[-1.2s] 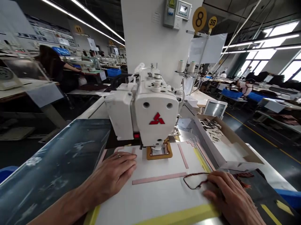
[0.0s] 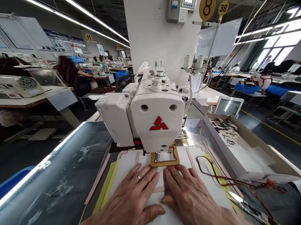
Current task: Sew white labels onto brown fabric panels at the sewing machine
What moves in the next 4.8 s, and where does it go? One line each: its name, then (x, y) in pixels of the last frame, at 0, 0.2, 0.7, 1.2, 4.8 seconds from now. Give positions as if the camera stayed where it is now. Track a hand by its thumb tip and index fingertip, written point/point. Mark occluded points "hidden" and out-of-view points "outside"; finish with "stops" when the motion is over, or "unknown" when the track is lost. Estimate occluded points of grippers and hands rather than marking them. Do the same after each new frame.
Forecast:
left hand: (163, 208)/(162, 173) (164, 208)/(162, 170) (162, 207)/(162, 167) (162, 206)/(164, 165) unknown
right hand: (162, 198)/(164, 171) (164, 195)/(164, 171) (164, 193)/(164, 170) (162, 198)/(159, 171) outside

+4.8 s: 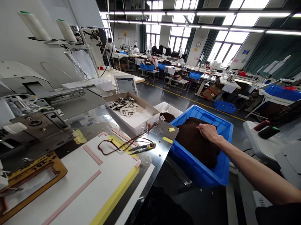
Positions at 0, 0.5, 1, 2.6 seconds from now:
brown fabric panel: (197, 139) (199, 127) outside outside
right hand: (197, 130)/(199, 127) (206, 107)/(207, 115) unknown

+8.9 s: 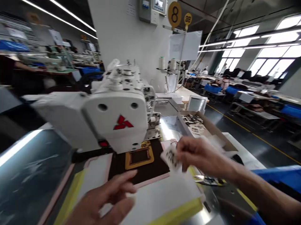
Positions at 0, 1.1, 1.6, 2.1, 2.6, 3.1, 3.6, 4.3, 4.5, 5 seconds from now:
brown fabric panel: (139, 164) (139, 164) (139, 164) (139, 164) (132, 167) (131, 168) (129, 169) (130, 169) stops
white BIMBA Y LOLA label: (172, 158) (137, 158) (137, 159) (137, 158) (137, 159) (136, 159) (135, 159) (139, 158) stops
left hand: (129, 197)/(134, 174) (126, 178)/(134, 163) (129, 180)/(135, 165) (128, 178)/(137, 164) (129, 179)/(135, 163) (126, 180)/(134, 162) (122, 172)/(132, 162) (122, 175)/(134, 167) (122, 175)/(135, 163) (131, 178)/(139, 163)
right hand: (176, 153)/(179, 158) (143, 152)/(141, 155) (144, 151)/(142, 153) (143, 175)/(140, 164) (140, 175)/(137, 162) (139, 176)/(136, 161) (140, 176)/(136, 162) (142, 173)/(138, 161) (139, 175)/(135, 162) (139, 174)/(134, 162)

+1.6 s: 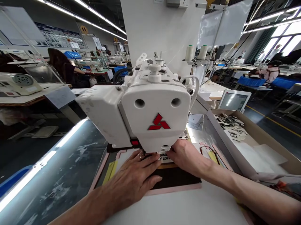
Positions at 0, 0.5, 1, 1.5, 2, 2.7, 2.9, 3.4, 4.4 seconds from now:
brown fabric panel: (168, 173) (168, 173) (165, 171) (164, 172) (163, 173) (164, 173) (163, 173) (164, 172) (155, 170)
left hand: (157, 178)/(162, 163) (157, 176)/(164, 163) (157, 177)/(162, 162) (154, 177)/(162, 161) (151, 169)/(160, 160) (151, 172)/(162, 165) (151, 172)/(164, 163) (159, 177)/(167, 162) (145, 180)/(153, 168)
right hand: (172, 150)/(169, 152) (172, 176)/(168, 163) (169, 177)/(165, 161) (168, 177)/(163, 159) (169, 177)/(164, 161) (172, 174)/(166, 160) (168, 176)/(163, 161) stops

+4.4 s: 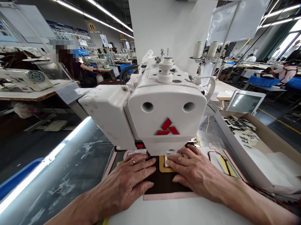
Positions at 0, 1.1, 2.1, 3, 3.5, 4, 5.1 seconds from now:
brown fabric panel: (161, 175) (162, 167) (162, 178) (165, 177) (168, 176) stops
white BIMBA Y LOLA label: (170, 161) (167, 156) (161, 161) stops
left hand: (148, 182)/(157, 170) (148, 173)/(157, 160) (152, 177)/(161, 163) (157, 180)/(165, 166) (158, 179)/(168, 165) stops
right hand: (173, 180)/(165, 164) (173, 164)/(166, 158) (170, 190)/(162, 169) (167, 190)/(165, 169) (185, 201)/(177, 176) (185, 201)/(178, 176) (186, 203)/(178, 178)

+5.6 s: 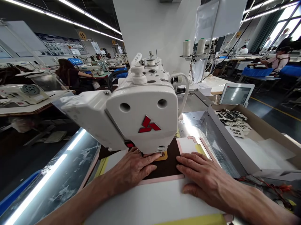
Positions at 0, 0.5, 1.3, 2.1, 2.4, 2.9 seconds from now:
brown fabric panel: (165, 164) (165, 162) (167, 170) (165, 170) (165, 170) (156, 189)
white BIMBA Y LOLA label: hidden hidden (165, 155) (165, 155) (165, 156) (155, 181)
left hand: (154, 166)/(162, 154) (154, 168)/(161, 154) (149, 191)/(157, 170) (146, 182)/(152, 179) (143, 180)/(148, 184) (131, 223)/outside
right hand: (182, 189)/(175, 168) (183, 188)/(177, 168) (195, 169)/(189, 163) (186, 188)/(183, 190) (187, 178)/(190, 185) (188, 220)/(184, 221)

